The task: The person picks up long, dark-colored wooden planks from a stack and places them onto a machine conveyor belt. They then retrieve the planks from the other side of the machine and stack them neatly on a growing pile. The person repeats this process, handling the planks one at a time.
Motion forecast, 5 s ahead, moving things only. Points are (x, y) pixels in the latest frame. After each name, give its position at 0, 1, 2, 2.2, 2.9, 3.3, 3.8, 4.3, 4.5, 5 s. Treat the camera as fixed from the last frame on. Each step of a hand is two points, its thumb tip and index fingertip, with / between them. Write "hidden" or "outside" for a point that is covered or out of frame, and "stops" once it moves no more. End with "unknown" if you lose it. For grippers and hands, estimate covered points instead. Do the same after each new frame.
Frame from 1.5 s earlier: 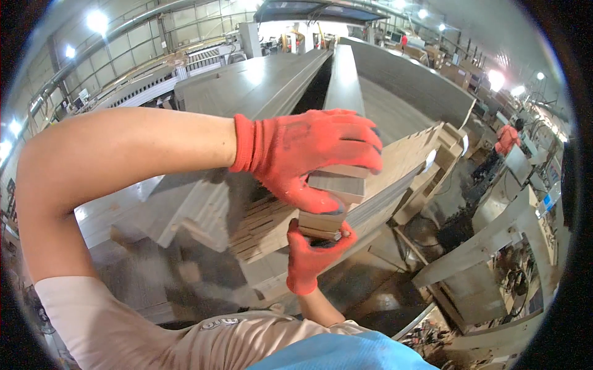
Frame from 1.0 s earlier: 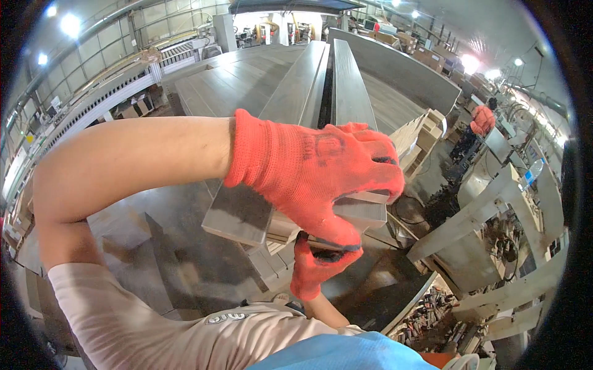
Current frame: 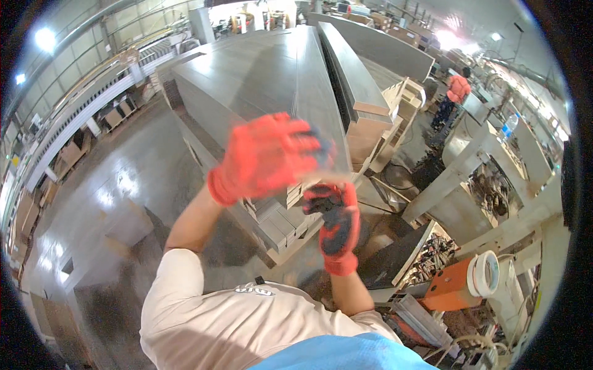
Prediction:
long dark grey plank: (317, 102) (315, 162) (351, 300) (350, 293) (358, 266) (352, 268) (350, 272) stops
left hand: (303, 173)/(316, 159) (338, 250)/(385, 205) (322, 298)/(334, 286) (325, 290)/(338, 278) (340, 279)/(346, 266) (342, 284)/(347, 272) stops
right hand: (356, 204)/(338, 178) (333, 302)/(355, 286) outside outside outside outside outside stops

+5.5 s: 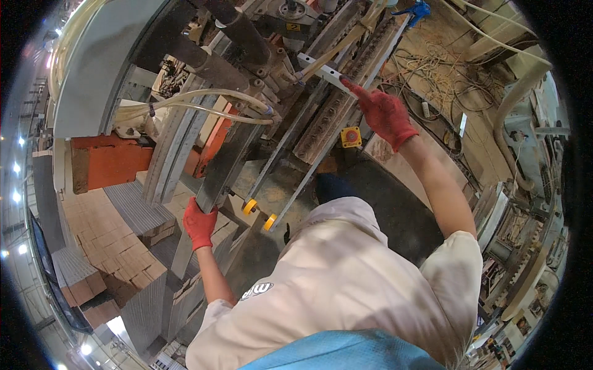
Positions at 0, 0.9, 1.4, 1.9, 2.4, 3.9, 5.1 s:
long dark grey plank: (217, 180) (216, 183) (216, 185) (214, 178) (213, 178) (337, 300) (397, 345)
left hand: (214, 205)/(200, 203) (213, 206)/(198, 201) (214, 208)/(197, 200) (212, 203)/(196, 196) (211, 201)/(194, 193) (365, 299)/(349, 318) (418, 330)/(426, 333)
right hand: (362, 101)/(346, 78) (357, 101)/(359, 92) (359, 104)/(360, 93) (354, 100)/(353, 84) (359, 95)/(357, 84) (292, 278)/(296, 279) (345, 236)/(345, 235)

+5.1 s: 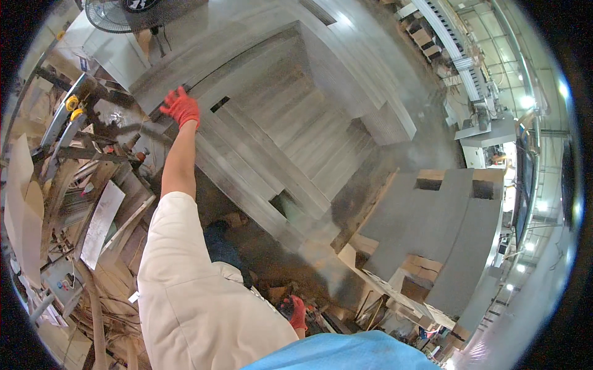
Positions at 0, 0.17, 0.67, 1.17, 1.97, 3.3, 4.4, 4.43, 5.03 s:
long dark grey plank: hidden hidden hidden (467, 340) (471, 328) (438, 356) (355, 362) (354, 362) (361, 359)
left hand: (193, 100)/(179, 89) (180, 112)/(157, 117) (183, 124)/(187, 125) (333, 286)/(341, 283) (467, 326)/(473, 314) (402, 348)/(409, 348) (364, 343)/(370, 344) stops
right hand: (291, 299)/(289, 297) (276, 305)/(274, 303) (254, 302)/(252, 301) (329, 357)/(333, 360) (324, 353)/(326, 360) outside outside outside outside

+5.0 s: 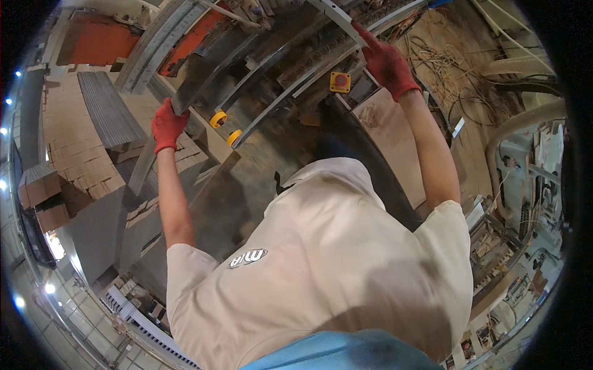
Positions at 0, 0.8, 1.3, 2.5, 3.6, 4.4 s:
long dark grey plank: (190, 88) (196, 82) (199, 78) (196, 85) (186, 97) (261, 173)
short white strip with holes: (337, 16) (337, 17) (336, 16) (330, 12) (339, 19) (380, 21)
left hand: (187, 109)/(174, 104) (186, 112)/(174, 108) (186, 110)/(173, 105) (185, 117)/(173, 109) (186, 112)/(171, 99) (247, 221)/(228, 220)
right hand: (366, 51)/(360, 26) (366, 53)/(357, 37) (372, 45)/(358, 37) (361, 59)/(357, 32) (364, 49)/(354, 23) (334, 106)/(332, 88)

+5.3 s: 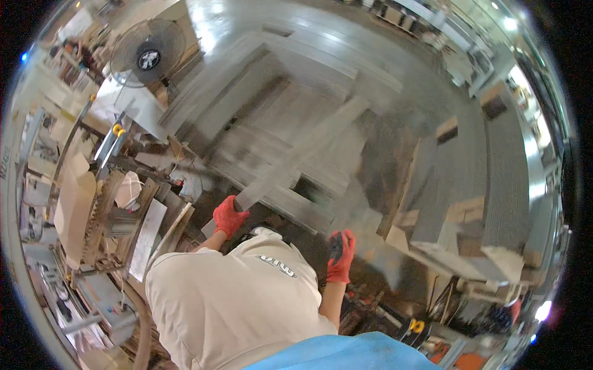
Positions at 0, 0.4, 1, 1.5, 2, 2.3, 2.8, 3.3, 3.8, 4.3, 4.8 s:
long dark grey plank: (301, 153) (232, 91) (226, 86) (225, 95) hidden hidden hidden hidden hidden hidden hidden
long dark grey plank: hidden hidden hidden hidden (551, 249) (551, 249) (551, 249) (553, 241) (543, 275) (521, 297) (459, 316)
left hand: (247, 212)/(237, 199) (215, 136)/(204, 131) (206, 120)/(192, 115) (192, 142)/(181, 155) (310, 208)/(309, 202) (416, 250)/(419, 248) (537, 278)/(544, 261) (546, 271)/(547, 257) (546, 279)/(546, 273) (517, 308)/(512, 315) (433, 272)/(446, 268)
right hand: (342, 236)/(347, 230) (318, 227)/(319, 225) (319, 236)/(322, 235) (317, 254)/(320, 253) (388, 301)/(397, 306) (404, 346)/(406, 351) (399, 337)/(395, 340) (398, 339)/(392, 343) (396, 340)/(390, 344) (398, 338)/(392, 342) outside

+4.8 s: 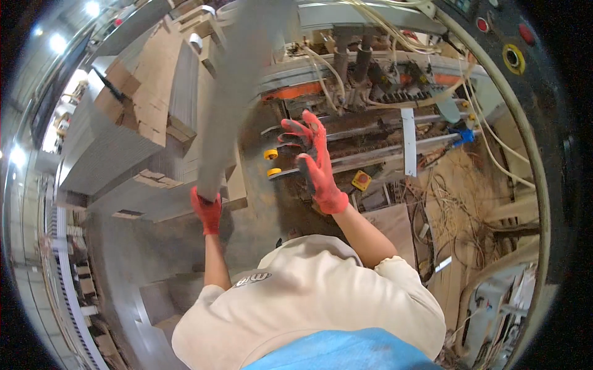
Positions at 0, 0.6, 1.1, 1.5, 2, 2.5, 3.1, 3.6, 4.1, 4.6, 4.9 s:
long dark grey plank: (232, 102) (267, 143) (262, 124) (261, 127) (257, 128) (258, 128) (261, 126) (255, 128) (255, 126) (256, 123) (259, 121)
short white strip with holes: (409, 142) (409, 142) (398, 144) (382, 127) stops
left hand: (217, 192)/(203, 186) (238, 162)/(226, 150) (237, 138)/(228, 129) (239, 140)/(229, 130) (242, 140)/(231, 128) (241, 139)/(231, 127) (240, 139)/(229, 128) (238, 139)/(228, 128) (241, 140)/(231, 126) (242, 136)/(237, 121) (242, 136)/(238, 122)
right hand: (303, 151)/(307, 117) (386, 141)/(400, 134) (395, 173)/(401, 161) (391, 155)/(391, 133) (390, 158)/(393, 136) (391, 155)/(392, 132) (386, 155)/(392, 138) (383, 154)/(391, 144) (385, 154)/(392, 140) (385, 152)/(394, 134) (390, 153)/(396, 133)

